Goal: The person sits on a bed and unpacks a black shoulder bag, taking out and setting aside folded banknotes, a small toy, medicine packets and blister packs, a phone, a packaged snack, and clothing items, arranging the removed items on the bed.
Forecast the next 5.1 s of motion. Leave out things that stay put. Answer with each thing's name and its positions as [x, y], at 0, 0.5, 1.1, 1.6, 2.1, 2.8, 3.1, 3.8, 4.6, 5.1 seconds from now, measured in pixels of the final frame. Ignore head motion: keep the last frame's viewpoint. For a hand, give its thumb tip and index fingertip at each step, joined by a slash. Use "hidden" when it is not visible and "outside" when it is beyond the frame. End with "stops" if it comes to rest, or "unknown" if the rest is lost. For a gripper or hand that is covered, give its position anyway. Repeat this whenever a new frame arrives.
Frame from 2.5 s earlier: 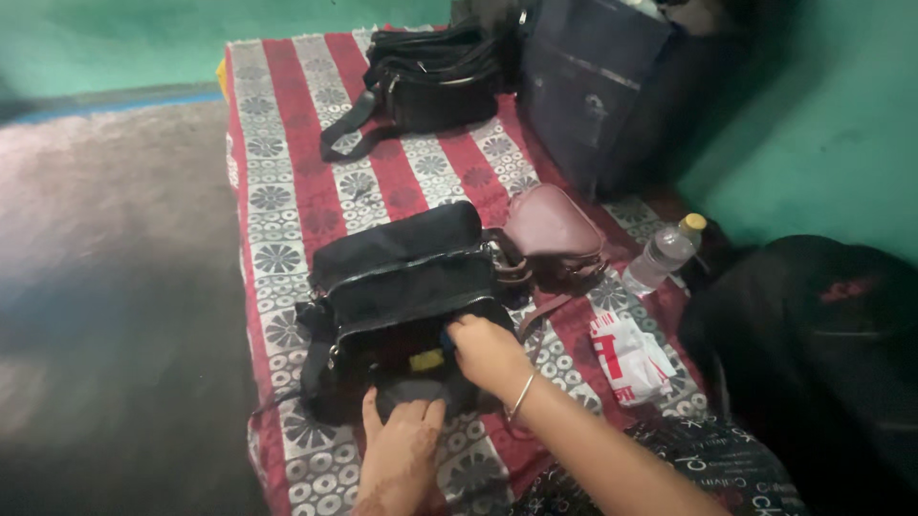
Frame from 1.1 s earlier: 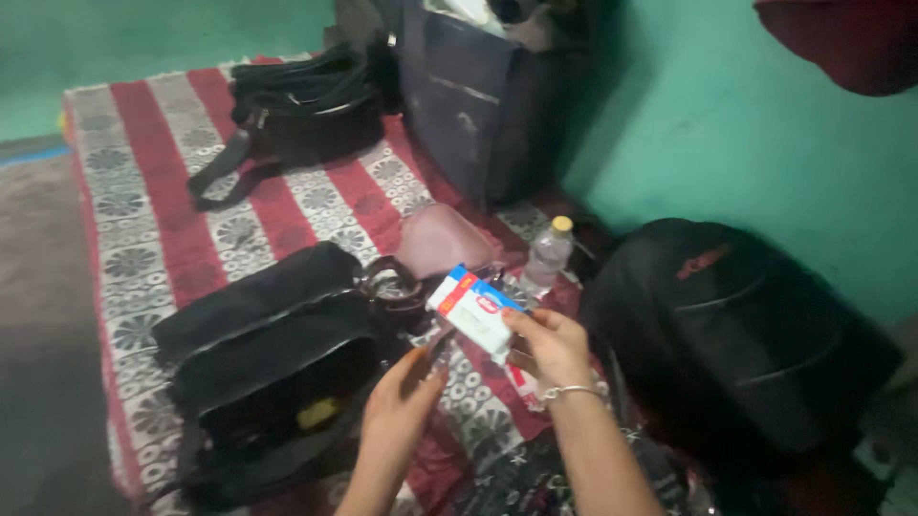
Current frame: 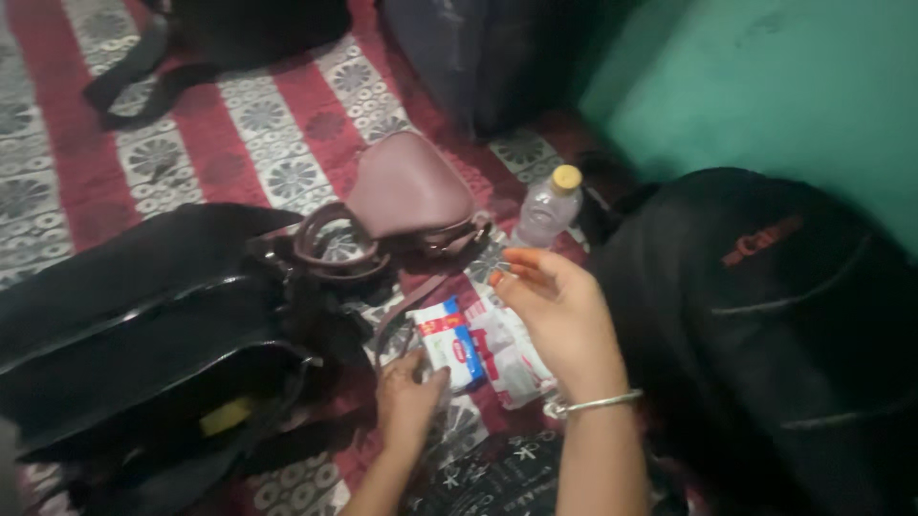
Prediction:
black shoulder bag: [151, 351] [151, 351] [169, 350] [146, 364] [146, 364] [146, 364] [146, 364] [176, 343] [180, 350] [162, 349]
white and blue soap packet: [450, 345] [451, 355] [451, 367] stops
yellow No.1 soap bar: [225, 417] [236, 404] [253, 388] [268, 374] [438, 323] [444, 334] [442, 336] [437, 341] stops
thin orange comb: hidden hidden hidden hidden hidden hidden hidden [152, 432] [411, 303] [484, 302]
left hand: [446, 367]/[430, 348] [221, 396]/[230, 368] [269, 396]/[270, 395] [232, 418]/[236, 398] [443, 353]/[439, 342] [433, 402]/[415, 363] outside/[181, 457] [177, 505]/[183, 481] [198, 511]/[198, 469] outside/[197, 471]
right hand: [502, 286]/[504, 259] [366, 327]/[374, 292] [307, 472]/[307, 438] [343, 348]/[342, 330] [458, 321]/[459, 310] [464, 303]/[467, 304] [356, 322]/[342, 296] [210, 406]/[212, 403] [446, 301]/[453, 287] [524, 361]/[519, 339]

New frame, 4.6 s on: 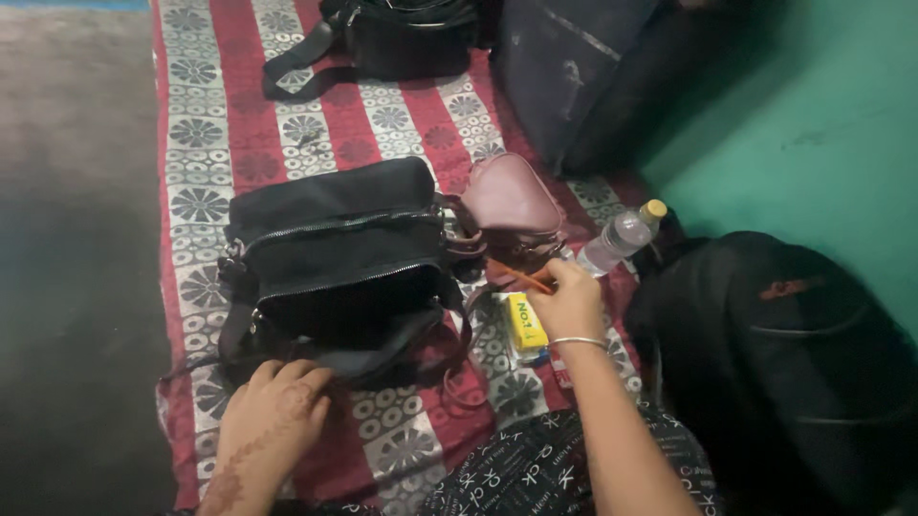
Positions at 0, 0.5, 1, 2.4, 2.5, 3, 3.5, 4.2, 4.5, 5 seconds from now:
black shoulder bag: [341, 272] [327, 269] [344, 273] [330, 275] [330, 274] [336, 274] [343, 272] [352, 283] stops
thin orange comb: [522, 277] [540, 308] hidden hidden hidden hidden [544, 346] stops
black hair claw clip: hidden hidden hidden [516, 288] [500, 312] [487, 335] [485, 342] [483, 353] stops
left hand: [323, 401]/[327, 369] [315, 405]/[322, 372] [345, 406]/[363, 382] [327, 411]/[348, 391] [326, 413]/[349, 390] [341, 426]/[358, 409] [359, 442]/[364, 426] [381, 439]/[379, 436] [381, 440]/[379, 441] [374, 435]/[377, 437]
right hand: [535, 288]/[543, 278] [562, 366]/[557, 349] [453, 307]/[449, 293] [519, 316]/[537, 298] [498, 337]/[516, 312] [508, 334]/[511, 321] [402, 326]/[400, 320] [368, 364]/[362, 354] [368, 360]/[367, 351] [361, 351]/[363, 347]

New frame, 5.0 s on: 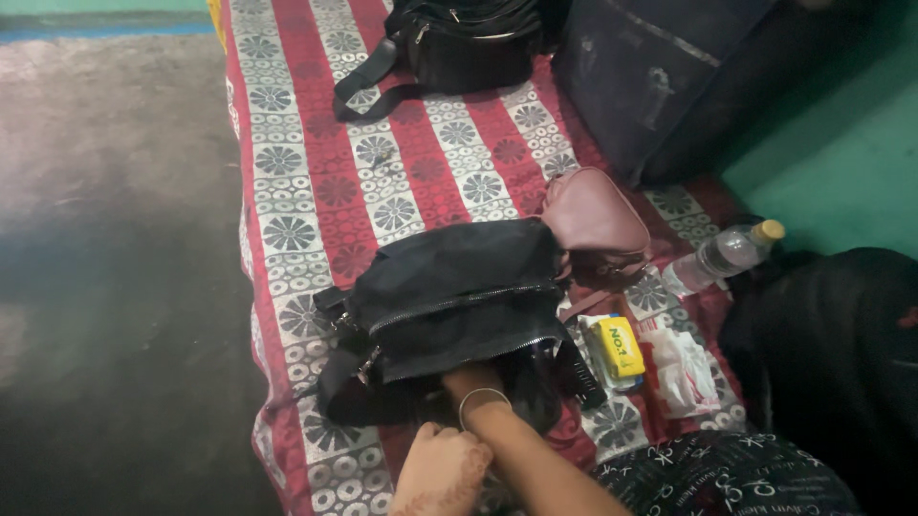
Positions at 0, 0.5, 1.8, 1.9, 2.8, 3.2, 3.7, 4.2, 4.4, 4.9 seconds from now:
black shoulder bag: [456, 318] [456, 322] [419, 314] [407, 311] [451, 312] [451, 312] [438, 306] [444, 305] [461, 307] [486, 295]
white and purple pens: hidden hidden [654, 322] [650, 322] [647, 360] [653, 360] [663, 360] stops
left hand: [475, 466]/[476, 468] [475, 456]/[479, 454] [427, 454]/[437, 413] [420, 457]/[429, 418] [415, 413]/[405, 385] [326, 360]/[316, 340] [337, 322]/[342, 316] [349, 347]/[355, 360] [338, 320]/[344, 336] [394, 306]/[383, 295]
right hand: [445, 373]/[444, 367] [447, 406]/[446, 398] [631, 346]/[637, 332] [630, 339]/[640, 322] [663, 384]/[667, 378] [622, 316]/[638, 311] [493, 434]/[487, 386] [492, 424]/[489, 417] [496, 386]/[493, 368] [390, 291]/[381, 271]

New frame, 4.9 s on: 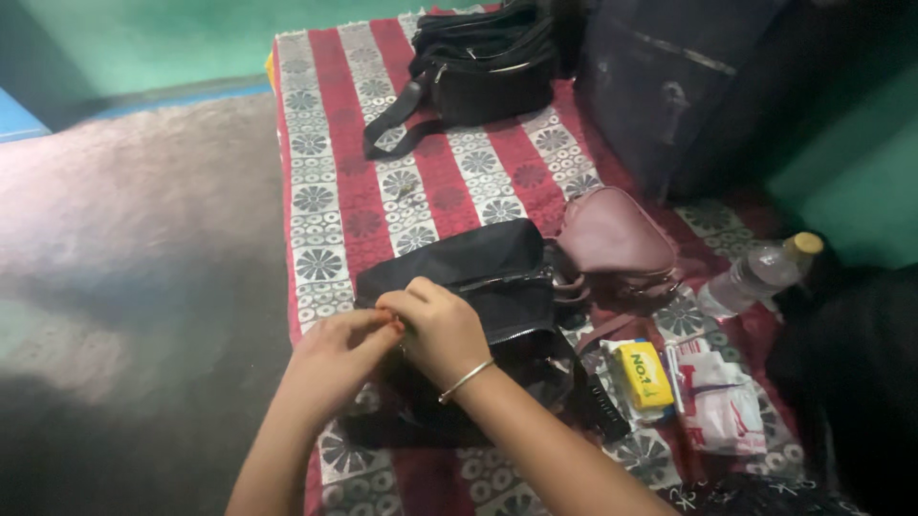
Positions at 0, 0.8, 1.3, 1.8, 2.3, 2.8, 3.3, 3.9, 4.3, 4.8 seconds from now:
black shoulder bag: [473, 318] [460, 338] [451, 326] [446, 332] [444, 340] [454, 337] [445, 339] stops
phone in dark case: hidden hidden hidden hidden hidden hidden [462, 337] [553, 394] [693, 333] [695, 329]
left hand: [394, 331]/[388, 320] [432, 413]/[445, 374] [482, 382]/[472, 362] [505, 391]/[478, 349] [528, 411]/[526, 385] [493, 466]/[506, 411] [458, 432]/[454, 395] [478, 372]/[493, 360] [684, 418]/[664, 385] [514, 407]/[520, 407]
right hand: [391, 316]/[381, 297] [577, 297]/[581, 310] [566, 290]/[572, 311] [563, 289]/[565, 298] [543, 329]/[553, 346] [490, 338]/[473, 299] [512, 366]/[504, 297] [651, 414]/[630, 329] [718, 327]/[702, 300] [711, 316]/[709, 288]

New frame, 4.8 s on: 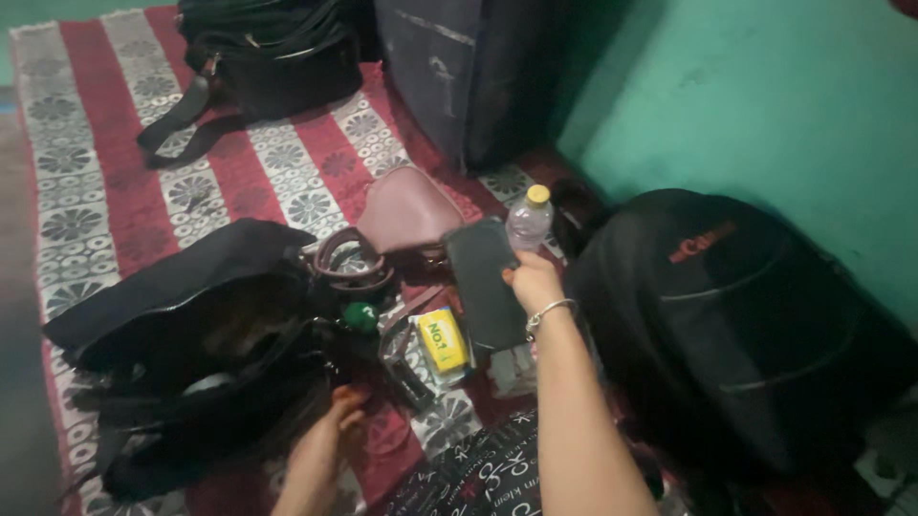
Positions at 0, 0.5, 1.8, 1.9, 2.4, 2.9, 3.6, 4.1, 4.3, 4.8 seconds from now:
black shoulder bag: [194, 355] [181, 332] [157, 305] [157, 305] [198, 322] [230, 326] [250, 329] [187, 334] stops
phone in dark case: [488, 284] [428, 358] [310, 438] stops
clear snack packet: hidden hidden hidden hidden [128, 322] [128, 322] [169, 355] [36, 317] [88, 417] [393, 304]
left hand: [341, 397]/[356, 395] [291, 352]/[277, 329] [160, 401]/[121, 309] [157, 407]/[140, 312] [191, 444]/[189, 442] [188, 462]/[182, 428] [218, 475]/[222, 444] [157, 400]/[198, 379] [130, 361]/[241, 342] [354, 305]/[402, 300]
right hand: [502, 269]/[500, 244] [435, 334]/[429, 321] [241, 329]/[217, 277] [228, 346]/[192, 304] [257, 380]/[253, 382] [282, 375]/[269, 377] [260, 333]/[264, 328] [239, 282]/[200, 252] [252, 361]/[217, 368] [443, 285]/[440, 259]

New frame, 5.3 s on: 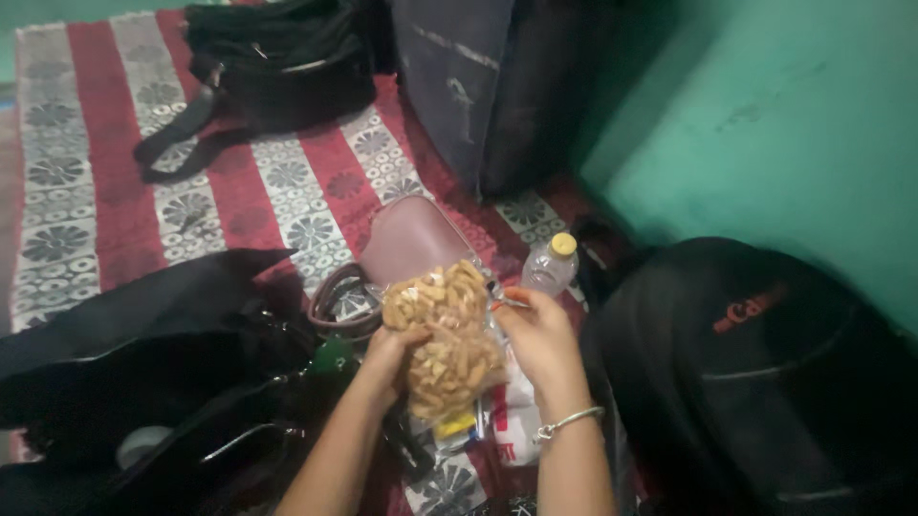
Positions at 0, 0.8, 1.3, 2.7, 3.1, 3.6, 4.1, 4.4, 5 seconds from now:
black shoulder bag: [158, 394] [158, 394] [173, 404] [286, 397] [289, 397] [280, 400] [266, 403] [253, 410] [210, 434]
left hand: [428, 330]/[430, 309] [153, 489]/[108, 396] [161, 514]/[166, 454] [196, 494]/[226, 486] [206, 493]/[222, 475] [192, 474]/[192, 442] [169, 451]/[164, 397] [163, 430]/[155, 441] [76, 405]/[135, 445]
right hand: [496, 306]/[502, 292] [355, 336]/[351, 315] [221, 496]/[217, 459] [339, 323]/[356, 286] [348, 328]/[370, 291] [344, 325]/[360, 296] [315, 351]/[323, 327] [291, 403]/[313, 386] outside/[120, 501]

